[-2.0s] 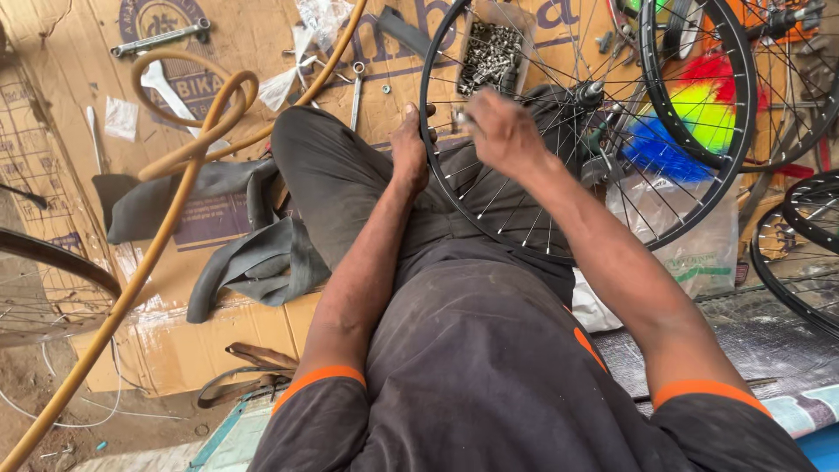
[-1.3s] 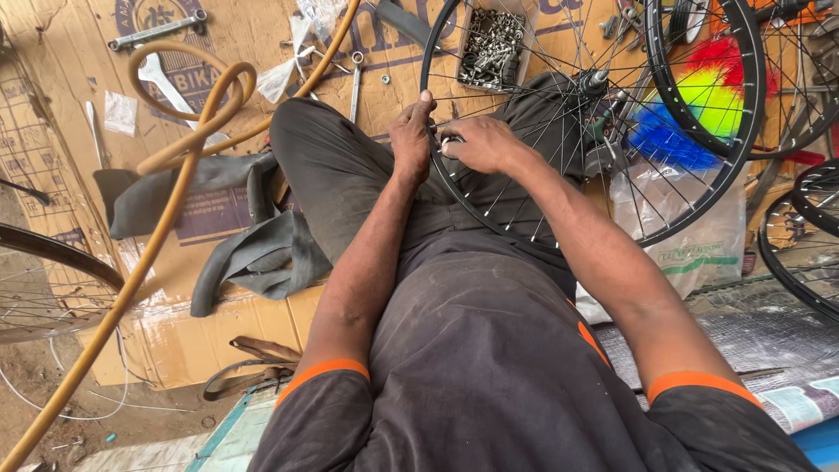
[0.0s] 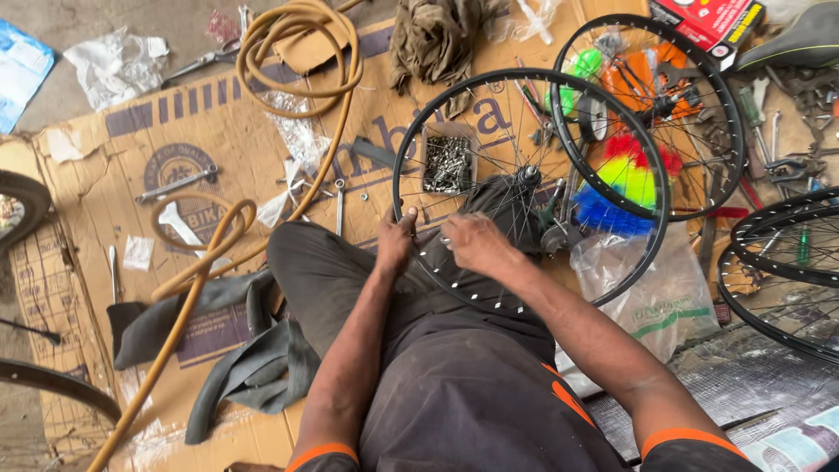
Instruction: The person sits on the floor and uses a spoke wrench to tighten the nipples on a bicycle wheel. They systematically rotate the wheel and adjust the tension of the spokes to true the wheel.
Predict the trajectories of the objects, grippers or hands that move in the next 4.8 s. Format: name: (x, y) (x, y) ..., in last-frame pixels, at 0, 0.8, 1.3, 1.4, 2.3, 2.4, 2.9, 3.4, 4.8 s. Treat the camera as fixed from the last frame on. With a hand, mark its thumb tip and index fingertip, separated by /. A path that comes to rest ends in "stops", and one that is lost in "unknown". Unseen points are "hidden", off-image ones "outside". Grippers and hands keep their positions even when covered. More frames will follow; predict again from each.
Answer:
black-rimmed spoked bicycle wheel: (531, 190) (543, 193) (543, 193) (543, 196) (551, 188) (552, 187) (549, 186) (549, 182) (537, 187)
small round metal spoke wrench: (444, 236) (436, 230) (436, 224) (440, 226) (444, 237) (439, 233) (438, 238) (441, 229) (423, 232)
left hand: (413, 208)/(407, 204) (420, 203)/(423, 221) (416, 200)/(423, 202) (420, 202)/(424, 196) (420, 209)/(432, 215) (419, 209)/(431, 215) (419, 210)/(430, 224) (414, 210)/(426, 228) (402, 207)/(412, 224)
right hand: (447, 244)/(449, 235) (439, 249)/(436, 237) (453, 231)/(448, 226) (451, 229)/(449, 219) (455, 236)/(442, 230) (446, 231)/(437, 223) (440, 248)/(441, 234) (447, 234)/(449, 230) (433, 236)/(426, 227)

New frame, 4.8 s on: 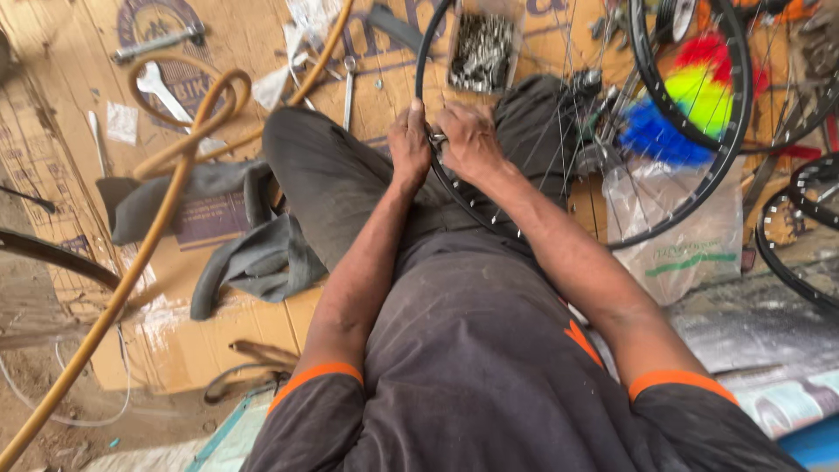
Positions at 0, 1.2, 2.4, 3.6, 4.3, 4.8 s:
small round metal spoke wrench: (438, 136) (432, 133) (459, 152) (446, 156) (449, 144) (443, 131)
left hand: (415, 103)/(425, 126) (409, 106)/(422, 131) (405, 105)/(425, 113) (418, 97)/(423, 117) (417, 82)/(428, 102) (413, 99)/(428, 110)
right hand: (449, 142)/(442, 130) (447, 137)/(431, 114) (466, 155)/(464, 148) (451, 166)/(450, 153) (454, 142)/(453, 135) (443, 143)/(443, 119)

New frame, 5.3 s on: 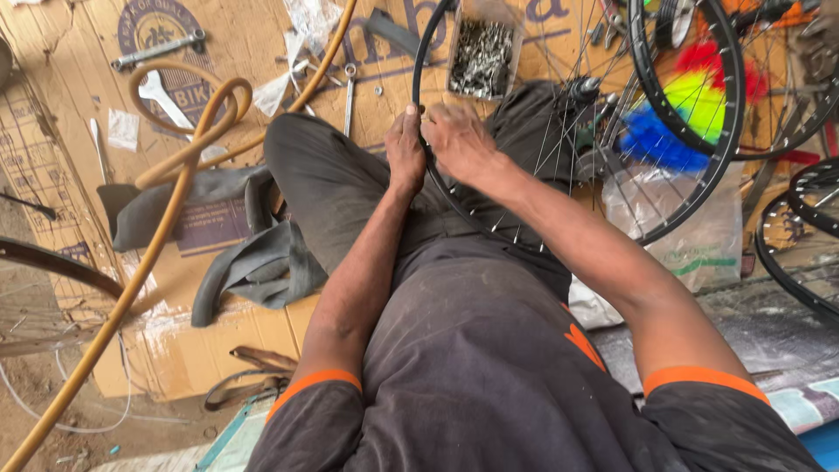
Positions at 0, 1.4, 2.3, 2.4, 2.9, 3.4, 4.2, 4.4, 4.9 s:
black-rimmed spoked bicycle wheel: (579, 94) (576, 65) (569, 106) (571, 113) (578, 112) stops
small round metal spoke wrench: (429, 138) (439, 131) (428, 113) (427, 122) (434, 135) (432, 131) (448, 134) (434, 145) (437, 150)
right hand: (442, 139)/(437, 132) (459, 136)/(449, 129) (441, 120)/(429, 98) (440, 123)/(435, 109) (433, 135)/(440, 126) (436, 123)/(432, 116) (464, 121)/(449, 119) (434, 142)/(441, 138) (451, 150)/(445, 139)

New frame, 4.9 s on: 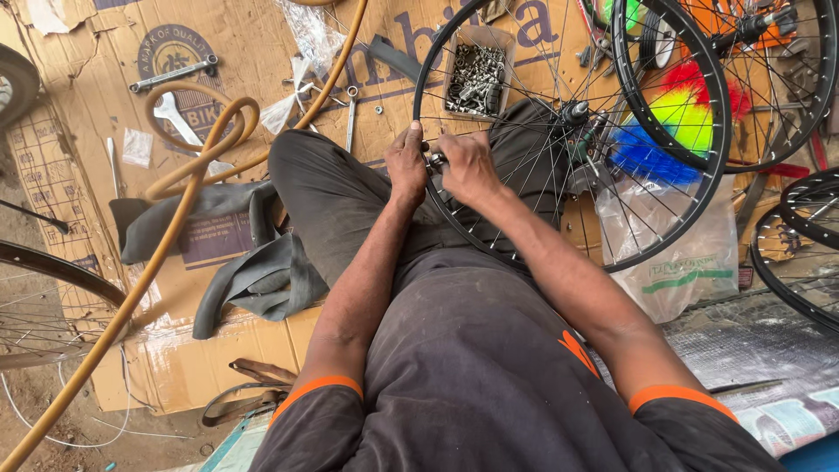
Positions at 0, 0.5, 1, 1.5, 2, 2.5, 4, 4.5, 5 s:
black-rimmed spoked bicycle wheel: (572, 121) (575, 121) (574, 118) (573, 110) (570, 112) (572, 110) (578, 111) (573, 111) (576, 98)
small round metal spoke wrench: (435, 160) (461, 149) (457, 175) (433, 143) (435, 144) (438, 141) (469, 158) (442, 163) (432, 145)
left hand: (413, 124)/(426, 142) (416, 120)/(430, 128) (437, 150)/(432, 141) (412, 128)/(424, 147) stops
right hand: (448, 160)/(442, 150) (458, 149)/(459, 143) (458, 179)/(453, 168) (438, 138)/(436, 134) (439, 137)/(437, 135) (439, 157)/(442, 144) (469, 163)/(466, 149) (439, 166)/(443, 152) (440, 136)/(438, 139)

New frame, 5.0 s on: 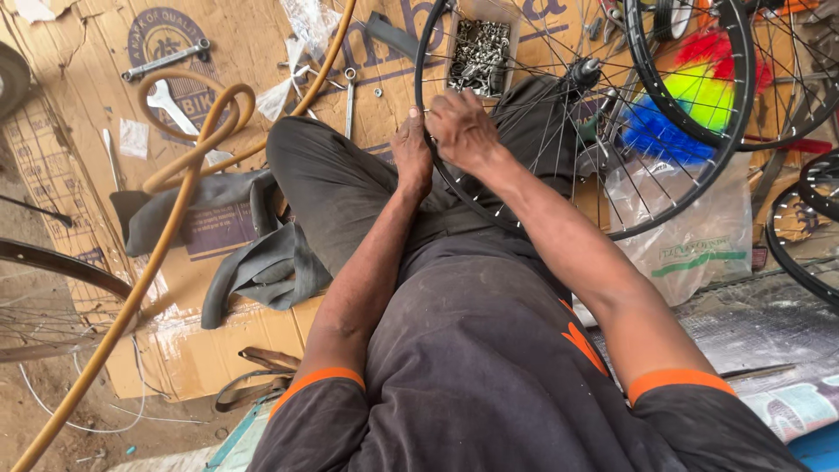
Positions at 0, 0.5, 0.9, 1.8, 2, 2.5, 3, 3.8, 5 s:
black-rimmed spoked bicycle wheel: (585, 81) (585, 83) (594, 83) (579, 97) (578, 96) (580, 100) (581, 96) stops
small round metal spoke wrench: (434, 134) (444, 130) (455, 126) (433, 121) (427, 122) (430, 135) (463, 129) (434, 142) (440, 144)
left hand: (412, 111)/(431, 127) (414, 111)/(430, 128) (427, 123)/(444, 127) (405, 107)/(428, 123) (404, 108)/(426, 123) (412, 112)/(424, 135) (402, 119)/(423, 127) (409, 119)/(427, 136) (412, 115)/(428, 135)
right hand: (442, 124)/(440, 127) (449, 138)/(451, 120) (443, 139)/(447, 118) (442, 117)/(431, 107) (431, 120)/(434, 112) (436, 142)/(439, 129) (479, 133)/(466, 123) (440, 137)/(442, 151) (457, 139)/(454, 132)

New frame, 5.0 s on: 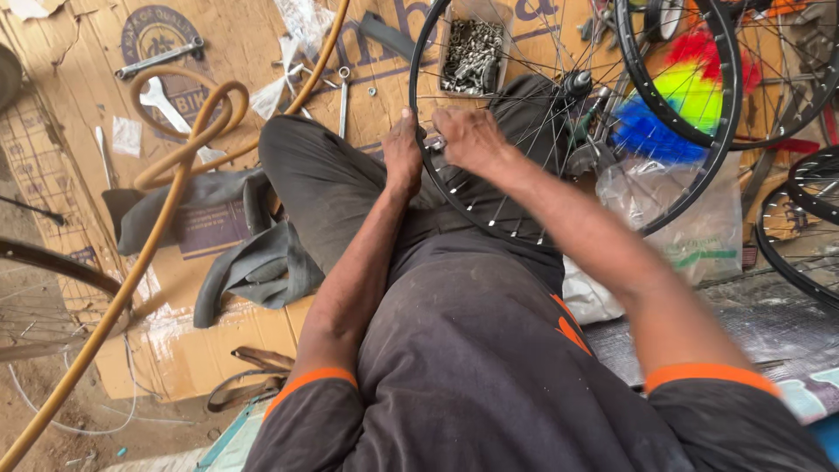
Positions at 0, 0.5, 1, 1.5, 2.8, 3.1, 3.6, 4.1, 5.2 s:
small round metal spoke wrench: (434, 142) (448, 98) (448, 121) (437, 126) (436, 148) (443, 152) (444, 138) (445, 130) (437, 122)
left hand: (405, 113)/(421, 132) (414, 114)/(414, 99) (410, 115)/(423, 112) (416, 116)/(414, 105) (410, 113)/(417, 107) (411, 113)/(421, 108) (410, 111)/(412, 102) (414, 115)/(433, 124) (410, 116)/(429, 134)
right hand: (451, 136)/(448, 129) (454, 109)/(456, 98) (451, 125)/(450, 113) (437, 131)/(435, 109) (437, 142)/(439, 139) (445, 169)/(440, 142) (451, 136)/(444, 125) (445, 129)/(442, 119) (439, 139)/(448, 117)

